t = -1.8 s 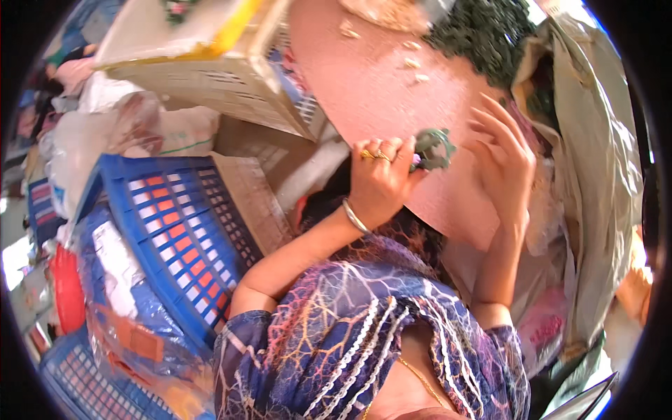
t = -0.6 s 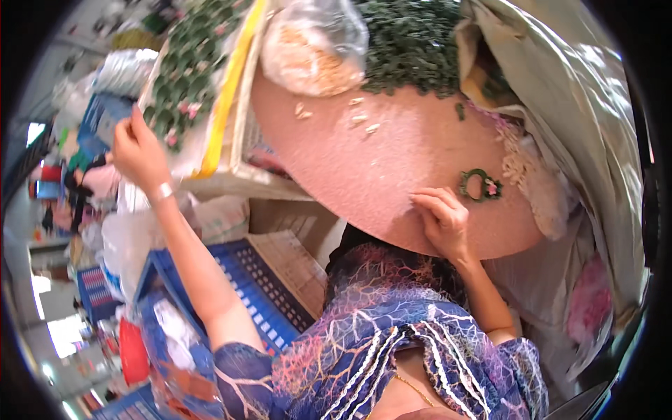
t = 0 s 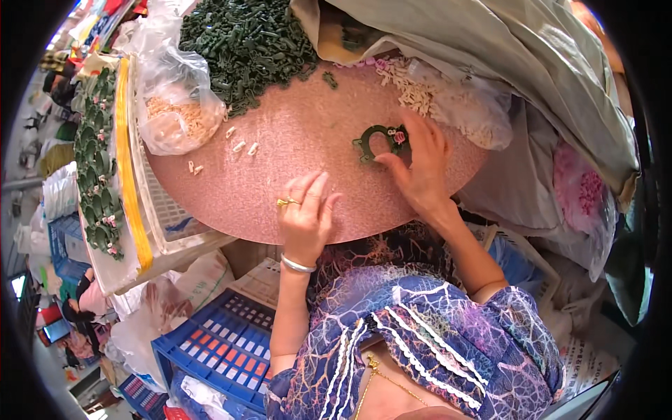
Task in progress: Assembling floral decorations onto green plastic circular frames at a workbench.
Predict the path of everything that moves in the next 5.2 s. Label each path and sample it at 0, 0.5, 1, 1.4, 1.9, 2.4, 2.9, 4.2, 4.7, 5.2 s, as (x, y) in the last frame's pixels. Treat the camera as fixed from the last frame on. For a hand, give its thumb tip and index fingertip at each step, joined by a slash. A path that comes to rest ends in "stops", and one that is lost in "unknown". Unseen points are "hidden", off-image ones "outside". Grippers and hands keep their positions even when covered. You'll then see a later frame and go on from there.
green ring frame with pink flower: (380, 143) (310, 168) (316, 184) (314, 171) (319, 173) (316, 178) (315, 179) (303, 235) (303, 224) (316, 199)
small cream plastic piece: (238, 147) (238, 147) (241, 146) (289, 179) (300, 187) (292, 191) (297, 190) hidden hidden hidden
left hand: (335, 196)/(324, 174) (301, 194)/(263, 180) (329, 195)/(294, 178) (327, 193)/(292, 181) (328, 197)/(297, 182) (324, 198)/(296, 186) (327, 200)/(298, 191) (289, 254)/(304, 247) (327, 231)/(285, 228) (326, 209)/(301, 204)
right hand: (376, 156)/(398, 114) (366, 167)/(359, 145) (262, 145)/(255, 144) (313, 170)/(309, 168) (329, 176)/(316, 176) (321, 175)/(304, 171) (319, 167)/(300, 157) (315, 214)/(303, 207) (299, 213)/(290, 209) (342, 88)/(335, 76)

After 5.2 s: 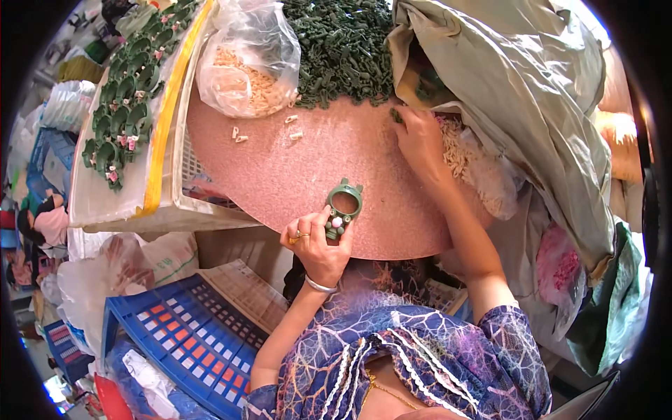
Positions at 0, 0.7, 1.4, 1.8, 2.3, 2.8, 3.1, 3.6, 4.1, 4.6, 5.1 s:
green ring frame with pink flower: (341, 209) (349, 202) (355, 203) (353, 203) (352, 202) (348, 202) (346, 204) (349, 201) (349, 199) (353, 202) (357, 208)
small green plastic leaf piece: (396, 115) (387, 190) (352, 219) (345, 216) hidden hidden hidden hidden hidden hidden hidden
small green plastic leaf piece: hidden hidden hidden hidden hidden (382, 162) (395, 166) (383, 225) (370, 198) (340, 205) hidden
right hand: (397, 123)/(395, 111) (401, 192)/(401, 186) (371, 223)/(370, 214) (364, 213)/(362, 205) (380, 103)/(378, 84) (389, 163)/(382, 150) (395, 171)/(390, 164) (383, 188)/(385, 179) (377, 200)/(372, 190) (349, 199)/(345, 194) (346, 198)/(348, 193)

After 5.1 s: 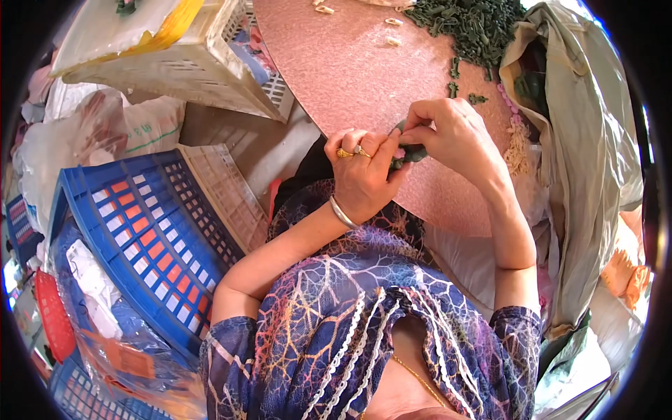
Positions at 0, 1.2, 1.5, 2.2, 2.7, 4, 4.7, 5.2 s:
green ring frame with pink flower: (407, 149) (105, 7) (100, 3) stops
plain green ring frame: hidden hidden hidden hidden hidden (470, 128) (452, 132) (452, 132)
large grey-green sack: (585, 147) (585, 147) (585, 147) (585, 147) (585, 147) (585, 147) (587, 185) (601, 186)
left hand: (403, 164)/(400, 140) outside/(113, 7) (103, 13)/(86, 32) (374, 50)/(366, 22) (390, 54)/(397, 30) (444, 70)/(459, 52) (495, 106)/(508, 94) (518, 128)/(524, 118)
right hand: (411, 135)/(414, 131) (463, 98)/(461, 94) (461, 100)/(459, 92) (458, 100)/(460, 96) (464, 103)/(470, 94) (442, 151)/(462, 134) (542, 114)/(558, 84) (558, 124)/(569, 92)

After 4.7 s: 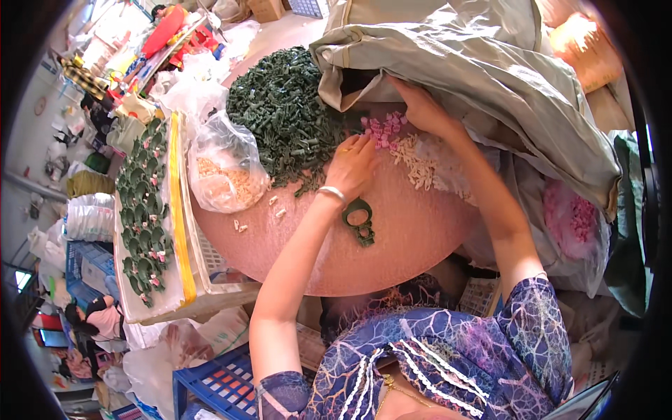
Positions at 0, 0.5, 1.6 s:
large grey-green sack: (483, 94) (485, 79) (484, 102)
left hand: (377, 158)/(375, 137) (421, 133)/(419, 117) (395, 188)/(396, 172)
right hand: (412, 106)/(389, 73) (423, 96)/(395, 67) (401, 148)/(384, 133)

